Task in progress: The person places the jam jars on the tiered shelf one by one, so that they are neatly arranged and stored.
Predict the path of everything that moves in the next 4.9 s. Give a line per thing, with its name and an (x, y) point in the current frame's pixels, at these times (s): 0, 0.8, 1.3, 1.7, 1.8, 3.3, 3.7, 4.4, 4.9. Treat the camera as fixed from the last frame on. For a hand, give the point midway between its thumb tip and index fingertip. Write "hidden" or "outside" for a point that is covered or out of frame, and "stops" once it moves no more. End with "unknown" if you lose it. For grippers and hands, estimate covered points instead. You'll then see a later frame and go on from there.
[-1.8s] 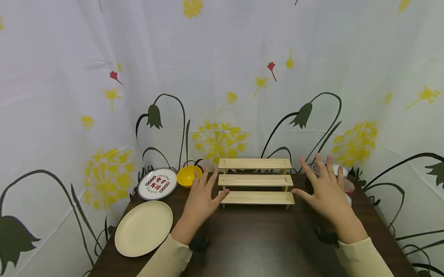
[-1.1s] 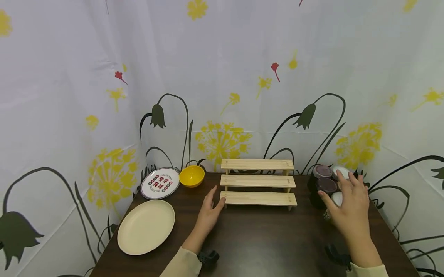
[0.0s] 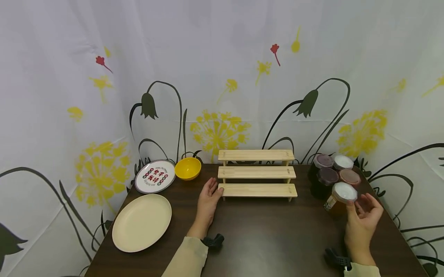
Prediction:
amber jam jar with white lid: (341, 199) (342, 198) (345, 200) (348, 202) (350, 202) (277, 162) (258, 153) (245, 144) (242, 144)
right hand: (346, 195) (327, 197) (329, 197) (334, 196) (336, 196) (264, 161) (246, 152) (234, 146) (230, 147)

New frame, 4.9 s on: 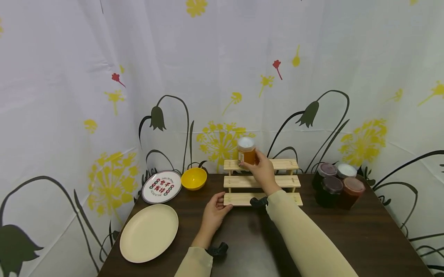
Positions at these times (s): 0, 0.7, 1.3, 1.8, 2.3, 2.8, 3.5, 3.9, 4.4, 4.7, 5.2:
right hand: (235, 156) (236, 157) (241, 159) (260, 163) (288, 167) (324, 168) (364, 176) (360, 182) (349, 190) (341, 192) (336, 192)

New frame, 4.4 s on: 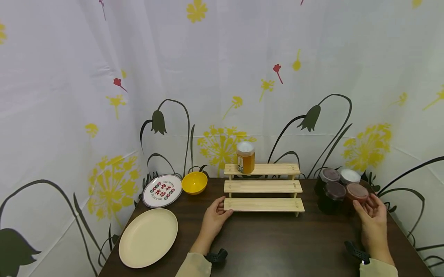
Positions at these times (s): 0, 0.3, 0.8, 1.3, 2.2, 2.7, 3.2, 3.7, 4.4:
red jam jar: (354, 199) (355, 198) (355, 198) (356, 199) (357, 199) (379, 202) (384, 198) (378, 189) (334, 185)
right hand: (353, 196) (345, 197) (340, 198) (340, 199) (345, 200) (363, 199) (368, 195) (363, 186) (317, 182)

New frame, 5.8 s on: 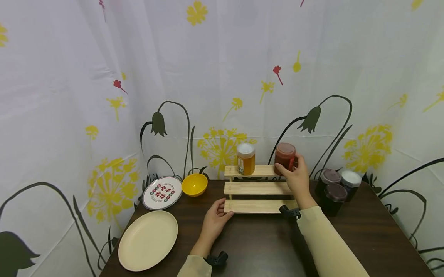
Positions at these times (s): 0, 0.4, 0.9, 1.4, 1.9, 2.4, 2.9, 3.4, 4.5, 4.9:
right hand: (274, 158) (273, 159) (273, 159) (280, 166) (292, 171) (315, 177) (339, 188) (332, 196) (322, 198) (320, 198)

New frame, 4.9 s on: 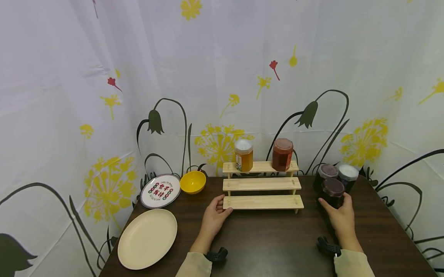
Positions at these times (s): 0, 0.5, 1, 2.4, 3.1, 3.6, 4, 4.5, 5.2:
dark purple jam jar: (331, 193) (330, 194) (334, 193) (298, 188) (269, 180) (257, 177) (255, 176) (252, 175) (250, 174)
right hand: (318, 193) (317, 194) (321, 192) (286, 187) (258, 178) (247, 179) (245, 181) (242, 180) (241, 180)

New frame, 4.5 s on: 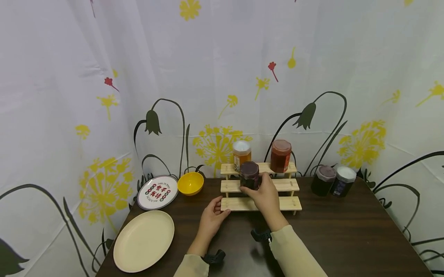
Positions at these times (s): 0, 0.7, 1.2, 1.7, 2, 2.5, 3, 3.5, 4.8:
right hand: (240, 182) (238, 181) (238, 180) (247, 181) (257, 178) (294, 166) (332, 169) (338, 178) (328, 184)

